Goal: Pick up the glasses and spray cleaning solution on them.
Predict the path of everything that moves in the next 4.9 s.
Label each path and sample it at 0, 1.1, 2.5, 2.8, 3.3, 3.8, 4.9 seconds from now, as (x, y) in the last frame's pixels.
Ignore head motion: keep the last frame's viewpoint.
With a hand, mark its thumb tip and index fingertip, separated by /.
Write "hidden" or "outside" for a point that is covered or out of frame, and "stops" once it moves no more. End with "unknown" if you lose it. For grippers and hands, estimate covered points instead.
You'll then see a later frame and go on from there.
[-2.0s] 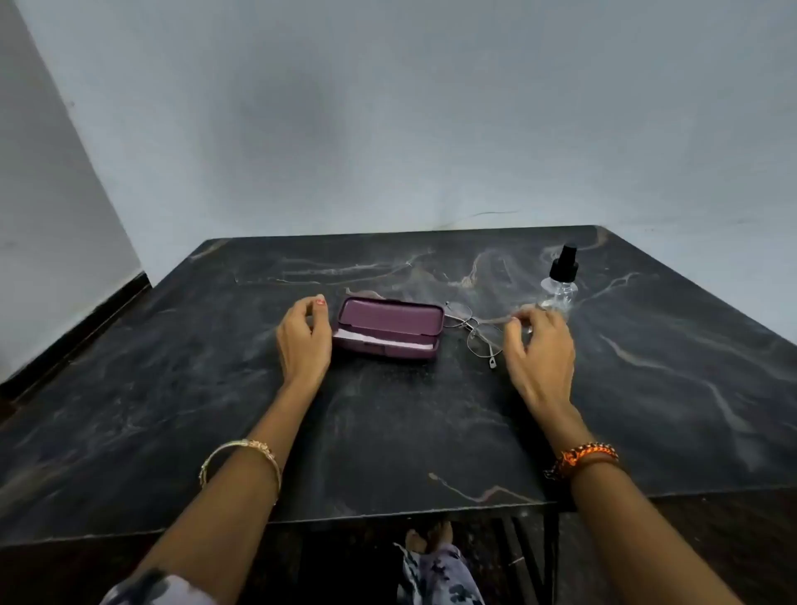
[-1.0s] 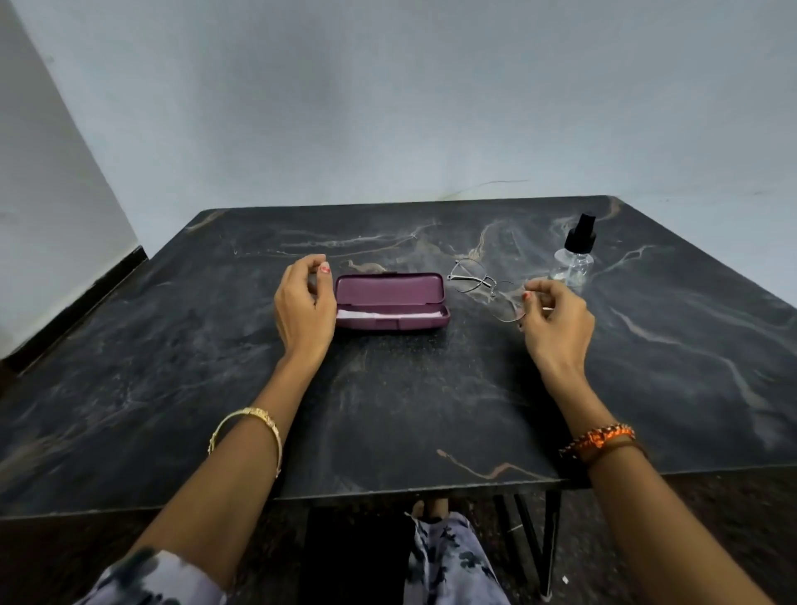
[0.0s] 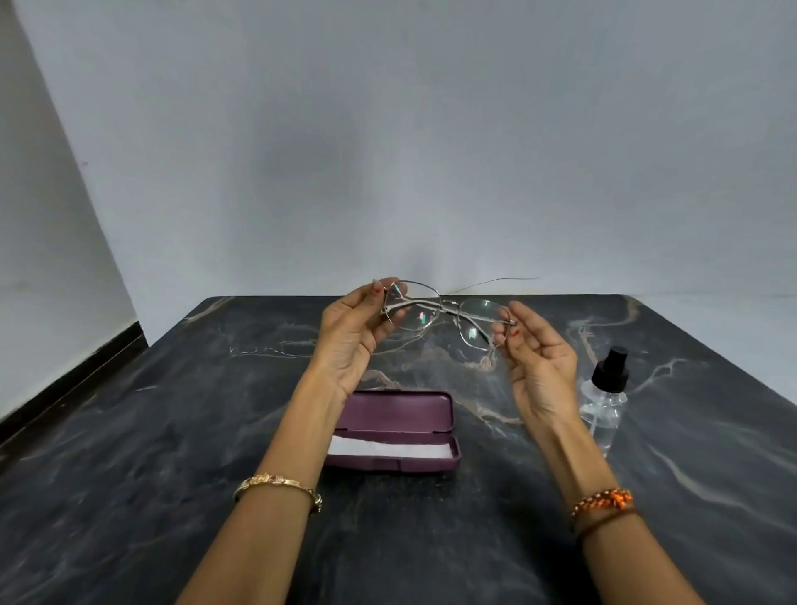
metal-rimmed glasses: (446, 309) (451, 263) (459, 261) (465, 272) (481, 278) (486, 299) (514, 333)
clear spray bottle with black nozzle: (603, 404) (603, 404) (603, 404) (603, 404) (603, 404) (592, 400) (537, 388)
left hand: (383, 290)/(398, 285) (379, 251)/(380, 254) (392, 275)/(400, 266) (403, 283)/(406, 282) (419, 287)/(428, 286) (429, 307)/(438, 308) (460, 333)/(467, 334)
right hand: (505, 332)/(505, 306) (523, 258)/(520, 245) (525, 241)/(521, 232) (531, 246)/(525, 234) (624, 328)/(640, 307) (567, 378)/(617, 336) (514, 364)/(521, 322)

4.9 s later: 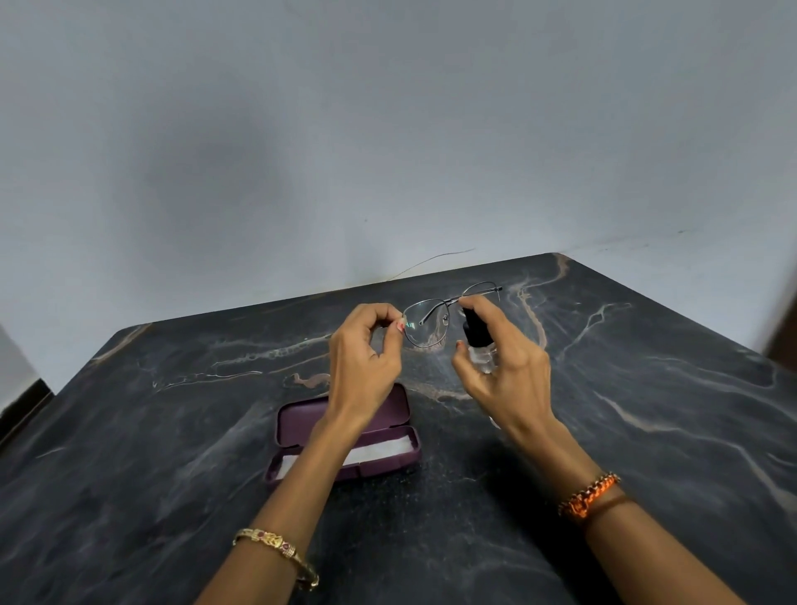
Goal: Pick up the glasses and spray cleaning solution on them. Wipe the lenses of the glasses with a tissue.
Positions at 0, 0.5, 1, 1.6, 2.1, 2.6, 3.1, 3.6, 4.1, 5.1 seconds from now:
metal-rimmed glasses: (452, 311) (452, 308) (450, 306) (439, 295) (430, 290) (426, 284) (309, 312) (305, 314) (312, 330) (314, 330)
clear spray bottle with black nozzle: (483, 362) (494, 358) (531, 349) (525, 353) (518, 358) (523, 363) stops
white tissue: (355, 455) (355, 455) (355, 455) (355, 455) (355, 455) (355, 455) (355, 455) (355, 455) (346, 460) (391, 350)
left hand: (399, 321)/(406, 320) (397, 319)/(404, 317) (395, 314)/(402, 312) (383, 310)/(392, 307) (372, 304)/(382, 302) (365, 299)/(375, 299) (246, 344)/(249, 338) (243, 355)/(244, 348) (246, 361)/(245, 356) (247, 364)/(249, 359)
right hand: (458, 341)/(458, 298) (466, 336)/(476, 291) (506, 322)/(529, 281) (498, 335)/(546, 289) (490, 342)/(543, 295) (495, 340)/(534, 307) (363, 409)/(364, 411) (355, 424)/(368, 418) (376, 433)/(381, 433) (414, 338)/(391, 342)

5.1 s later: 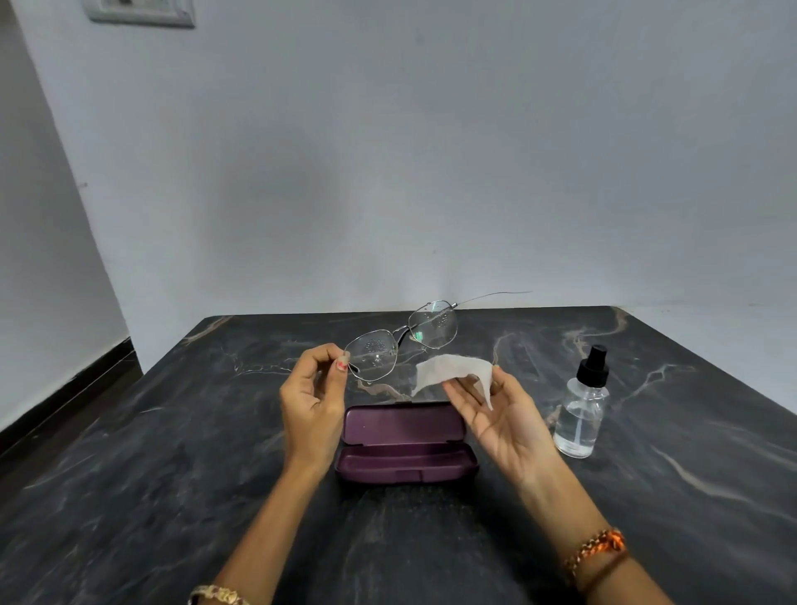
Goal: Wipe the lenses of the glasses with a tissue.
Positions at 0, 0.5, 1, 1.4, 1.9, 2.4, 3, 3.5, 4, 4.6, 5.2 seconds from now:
metal-rimmed glasses: (402, 338) (424, 359) (447, 365) (460, 379) (468, 385) (463, 383) (465, 379) (464, 381) (463, 377) (457, 372) (469, 380)
white tissue: (455, 371) (472, 366) (486, 371) (479, 368) (495, 368) (496, 369) (497, 369) (489, 372) (502, 367) (486, 368) (492, 365)
left hand: (341, 359)/(349, 354) (363, 373)/(374, 368) (386, 382)/(395, 379) (400, 391)/(407, 387) (405, 395)/(412, 392) (399, 388)/(406, 386) (392, 385)/(400, 378) (399, 390)/(405, 388) (397, 381)/(404, 381) (391, 378)/(400, 367) (409, 391)/(422, 379)
right hand: (484, 362)/(464, 361) (507, 360)/(474, 350) (490, 367)/(490, 355) (489, 365)/(484, 362) (502, 357)/(499, 357) (504, 355)/(497, 353) (504, 359)/(491, 357) (484, 371)/(490, 358) (506, 353)/(501, 351) (493, 364)/(484, 348) (492, 359)/(493, 352)

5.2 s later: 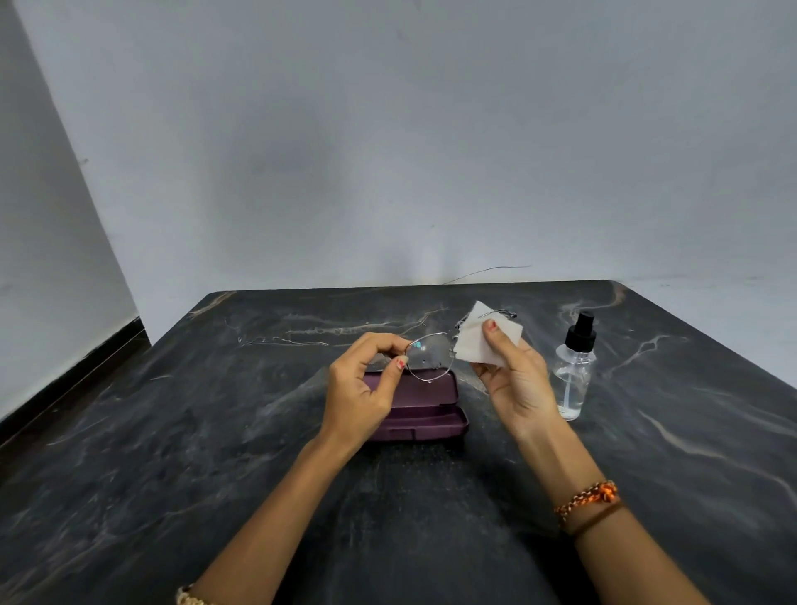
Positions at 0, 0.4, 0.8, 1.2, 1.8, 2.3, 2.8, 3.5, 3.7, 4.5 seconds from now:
metal-rimmed glasses: (458, 344) (456, 346) (448, 344) (457, 348) (449, 345) (467, 349) (458, 353) (454, 346) (452, 342) (413, 304)
white tissue: (486, 334) (495, 333) (476, 349) (495, 337) (484, 350) (495, 334) (488, 352) (483, 338) (488, 337) (480, 334)
left hand: (401, 354)/(411, 343) (397, 351)/(410, 341) (388, 348)/(401, 337) (403, 357)/(416, 346) (390, 348)/(401, 338) (410, 367)/(424, 358) (398, 360)/(413, 352) (395, 357)/(411, 346) (391, 352)/(406, 340) (363, 335)/(372, 325)
right hand: (482, 326)/(483, 319) (502, 315)/(492, 318) (476, 338)/(466, 330) (501, 322)/(492, 323) (482, 336)/(472, 330) (496, 321)/(488, 320) (487, 340)/(477, 335) (483, 333)/(478, 323) (490, 322)/(480, 321) (509, 321)/(481, 318)

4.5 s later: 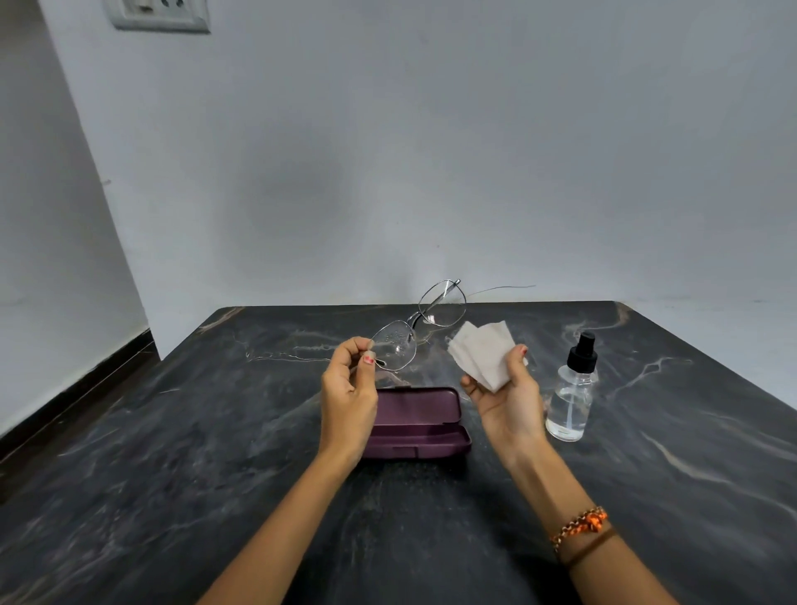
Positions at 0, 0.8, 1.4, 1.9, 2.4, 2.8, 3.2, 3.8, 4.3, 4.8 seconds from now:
metal-rimmed glasses: (417, 323) (432, 331) (470, 346) (471, 357) (478, 365) (484, 350) (476, 359) (476, 364) (477, 366) (484, 360)
white tissue: (483, 353) (449, 371) (458, 373) (448, 379) (451, 380) (469, 367) (449, 382) (452, 382) (457, 380) (458, 376)
left hand: (368, 352)/(377, 343) (384, 362)/(391, 353) (421, 381)/(430, 368) (418, 379)/(427, 365) (421, 381)/(426, 371) (429, 380)/(433, 366) (420, 378)/(424, 364) (419, 384)/(421, 367) (421, 387)/(423, 373) (421, 381)/(430, 369)
right hand: (512, 340)/(484, 337) (476, 357)/(446, 351) (461, 361)/(440, 356) (432, 378)/(427, 366) (441, 371)/(434, 358) (468, 350)/(454, 348) (447, 377)/(430, 370) (450, 374)/(428, 363) (452, 366)/(439, 361) (453, 360)/(448, 366)

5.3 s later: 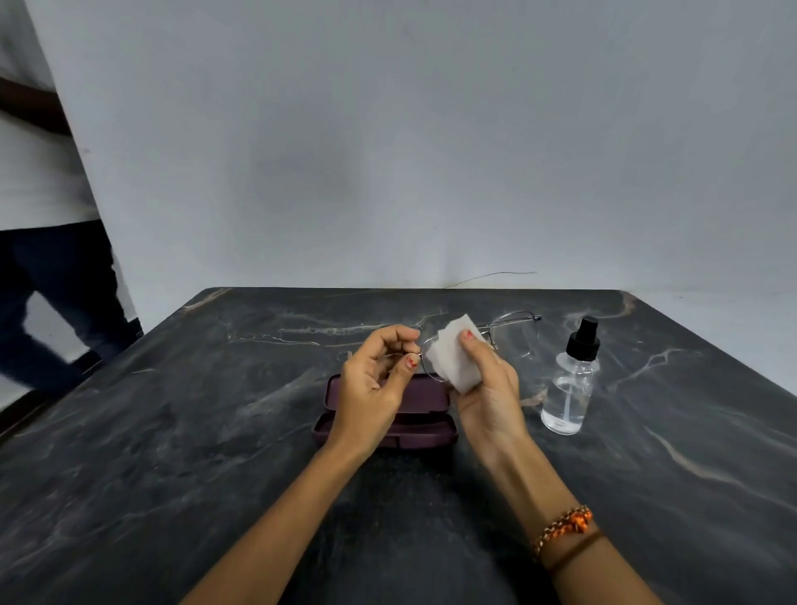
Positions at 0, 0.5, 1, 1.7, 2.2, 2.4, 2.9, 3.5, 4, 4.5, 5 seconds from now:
metal-rimmed glasses: (481, 341) (478, 337) (471, 329) (476, 339) (483, 335) (482, 342) (475, 331) (462, 324) (434, 306) (438, 324) (433, 321)
white tissue: (456, 353) (449, 366) (446, 357) (446, 366) (448, 359) (441, 368) (457, 367) (452, 368) (467, 353) (476, 392) (484, 408)
left hand: (415, 355)/(420, 336) (407, 352)/(416, 345) (418, 367)/(423, 354) (410, 358)/(415, 350) (420, 369)/(425, 359) (411, 364)/(420, 350) (410, 353)/(416, 351) (399, 350)/(408, 348) (377, 338)/(384, 337) (376, 340)/(384, 340) (371, 337)/(378, 337)
right hand: (458, 336)/(446, 332) (439, 352)/(438, 355) (436, 353)/(434, 341) (430, 355)/(425, 352) (438, 345)/(432, 338) (428, 360)/(443, 361) (443, 351)/(445, 363) (437, 348)/(428, 348) (462, 337)/(452, 334) (485, 371)/(481, 365) (497, 395)/(494, 383)

